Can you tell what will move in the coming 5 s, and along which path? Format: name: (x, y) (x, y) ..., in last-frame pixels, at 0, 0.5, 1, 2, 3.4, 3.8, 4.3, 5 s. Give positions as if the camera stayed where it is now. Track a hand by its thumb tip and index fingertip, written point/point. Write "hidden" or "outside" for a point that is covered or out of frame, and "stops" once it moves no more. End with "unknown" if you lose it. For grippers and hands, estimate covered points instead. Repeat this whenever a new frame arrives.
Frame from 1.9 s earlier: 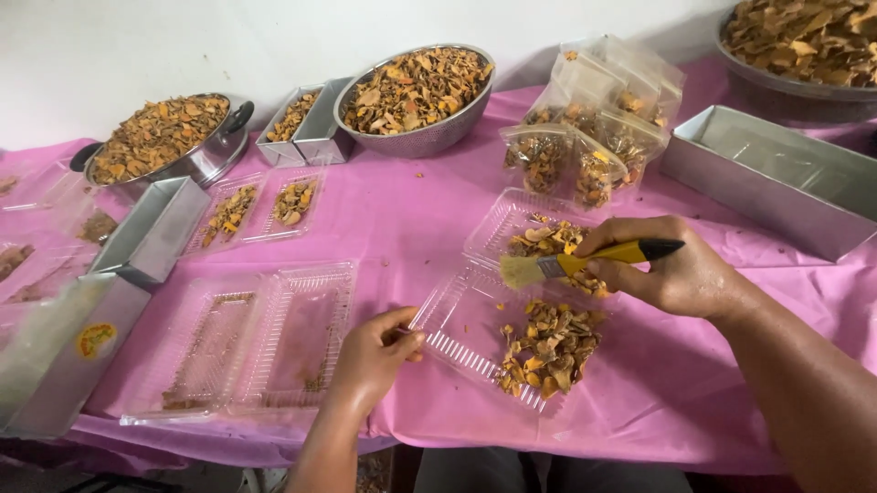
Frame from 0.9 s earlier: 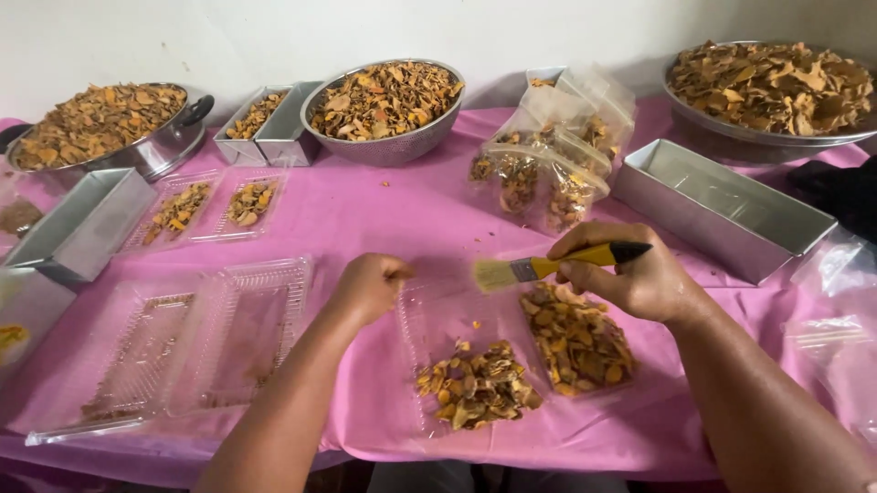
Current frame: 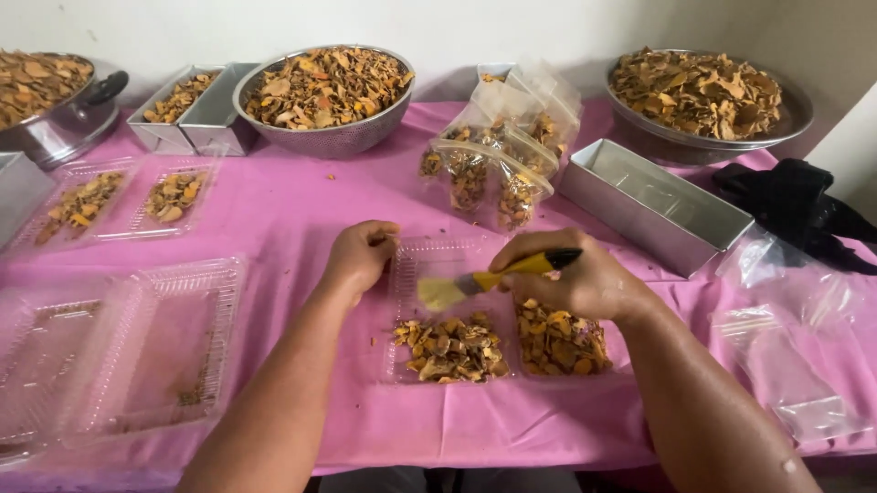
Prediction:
yellow-handled paintbrush: (496, 278) (524, 249) (498, 251) stops
small clear zip bag: hidden hidden hidden hidden (591, 171) (504, 231) (499, 236) (449, 240)
left hand: (396, 246)/(403, 230) (388, 246)/(389, 229) (392, 248)/(393, 227) (396, 247)/(397, 226) (453, 237)/(399, 161) (494, 295)/(498, 206) (502, 298)/(496, 206) (459, 264)/(423, 168)
right hand: (507, 280)/(493, 272) (552, 220)/(547, 213) (680, 164)/(680, 170) (682, 201)/(674, 195) (622, 180)/(632, 149) (516, 239)/(515, 210) (517, 235)/(497, 223) (514, 286)/(493, 264)

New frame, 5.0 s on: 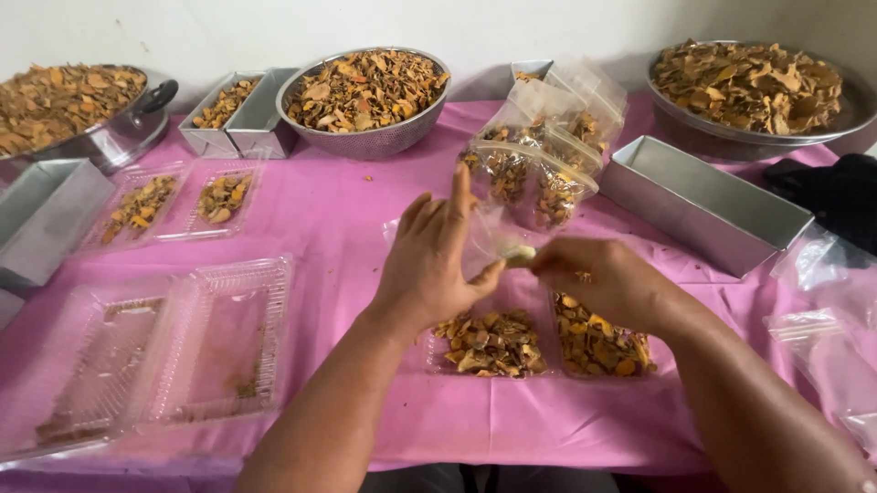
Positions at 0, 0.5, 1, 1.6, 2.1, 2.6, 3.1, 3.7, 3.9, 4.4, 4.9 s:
yellow-handled paintbrush: (523, 256) (523, 256) (523, 256) (523, 256) (523, 256) (543, 252) (619, 237) (654, 245) stops
small clear zip bag: (486, 244) (476, 248) (476, 259) (472, 256) (482, 253) (438, 220) (483, 255) (497, 281) (491, 267) (473, 250) (464, 247)
pinch of dried turmeric slices: hidden hidden (535, 239) (518, 244) (493, 267) hidden hidden hidden hidden hidden hidden
left hand: (497, 268)/(464, 172) (486, 284)/(462, 171) (484, 307)/(468, 173) (499, 299)/(459, 165) (501, 295)/(450, 164) (431, 236)/(379, 135) (497, 286)/(446, 163) (522, 308)/(480, 179) (519, 305)/(477, 174) (476, 283)/(463, 191) (474, 282)/(455, 161)
right hand: (553, 290)/(530, 267) (515, 329)/(485, 320) (524, 263)/(513, 226) (515, 256)/(503, 223) (548, 225)/(527, 215) (564, 261)/(545, 233) (634, 228)/(639, 207) (529, 305)/(501, 298) (536, 297)/(505, 289) (537, 267)/(527, 238) (504, 352)/(475, 334)

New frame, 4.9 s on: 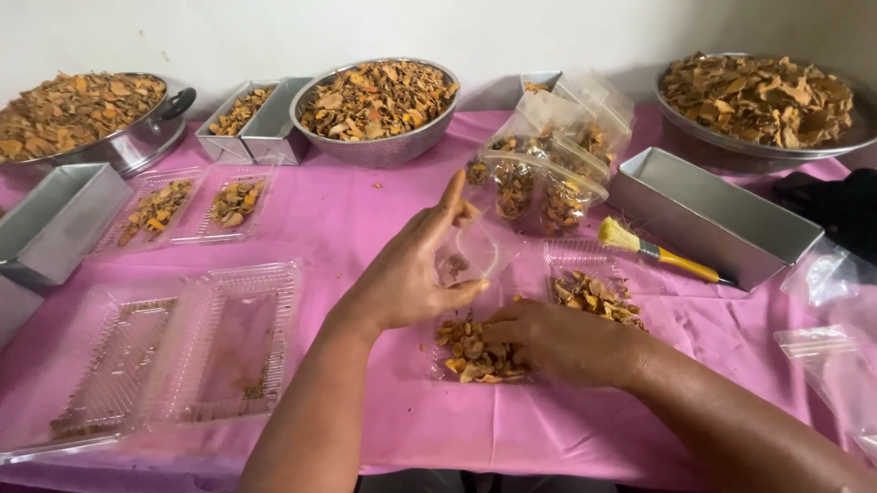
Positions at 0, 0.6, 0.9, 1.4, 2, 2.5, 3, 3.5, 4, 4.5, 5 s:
small clear zip bag: (469, 257) (457, 253) (465, 259) (457, 250) (464, 259) (455, 251) (445, 240) (447, 236) (457, 240) stops
pinch of dried turmeric slices: hidden (510, 290) (516, 253) (476, 228) hidden hidden hidden hidden hidden hidden hidden
pinch of dried turmeric slices: hidden hidden hidden hidden hidden hidden (469, 356) (485, 319) (506, 205) (479, 226) hidden
left hand: (478, 292)/(461, 173) (460, 286)/(451, 173) (468, 298)/(466, 178) (482, 281)/(437, 154) (496, 291)/(434, 161) (474, 282)/(418, 153) (454, 269)/(415, 148) (456, 267)/(416, 148) (469, 272)/(428, 156) (482, 270)/(418, 148) (485, 276)/(413, 149)
right hand: (508, 362)/(479, 343) (513, 302)/(495, 281) (514, 267)/(496, 240) (476, 230)/(481, 215) (485, 276)/(466, 244) (494, 239)/(486, 206) (465, 365)/(441, 339) (483, 322)/(468, 306) (504, 214)/(512, 187) (480, 232)/(474, 199) (503, 259)/(472, 242)

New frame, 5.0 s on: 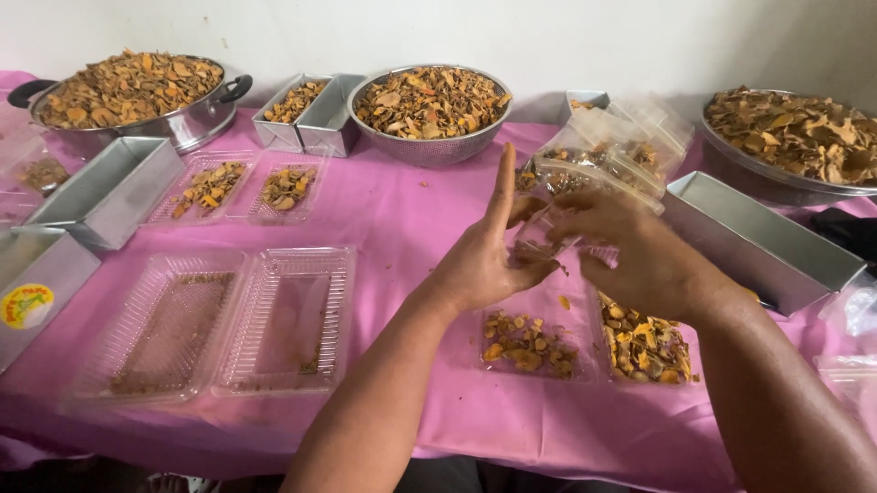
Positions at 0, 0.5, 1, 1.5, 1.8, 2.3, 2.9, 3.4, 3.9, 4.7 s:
small clear zip bag: (534, 240) (535, 248) (543, 228) (539, 238) (542, 237) (545, 250) (546, 248) (537, 230) (518, 209) (523, 216)
left hand: (557, 273)/(509, 146) (549, 285)/(510, 153) (562, 279)/(504, 152) (546, 279)/(520, 180) (538, 277)/(525, 187) (536, 281)/(538, 203) (544, 284)/(537, 207) (546, 264)/(516, 185) (532, 243)/(492, 168) (529, 253)/(499, 173)
right hand: (576, 258)/(545, 240) (543, 257)/(530, 264) (549, 210)/(552, 212) (557, 249)/(545, 244) (550, 260)/(545, 233) (551, 271)/(527, 242) (554, 266)/(530, 254) (582, 211)/(564, 204) (551, 296)/(547, 278) (560, 292)/(557, 292)

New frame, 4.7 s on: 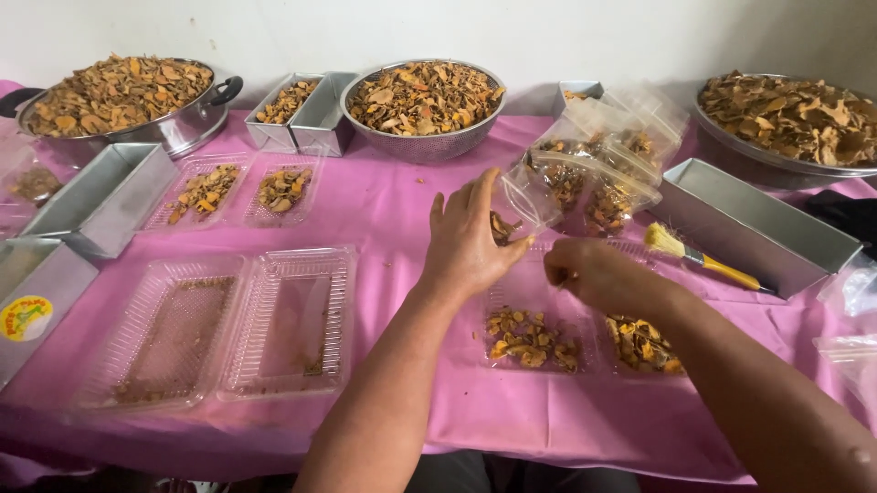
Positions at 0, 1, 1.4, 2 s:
small clear zip bag: (521, 210) (489, 184) (499, 185) (516, 207)
left hand: (528, 246)/(495, 168) (517, 195)/(475, 154) (532, 215)/(477, 152) (528, 238)/(495, 164)
right hand: (560, 285)/(557, 284) (521, 360)/(491, 314) (510, 354)/(500, 334) (539, 322)/(518, 326)

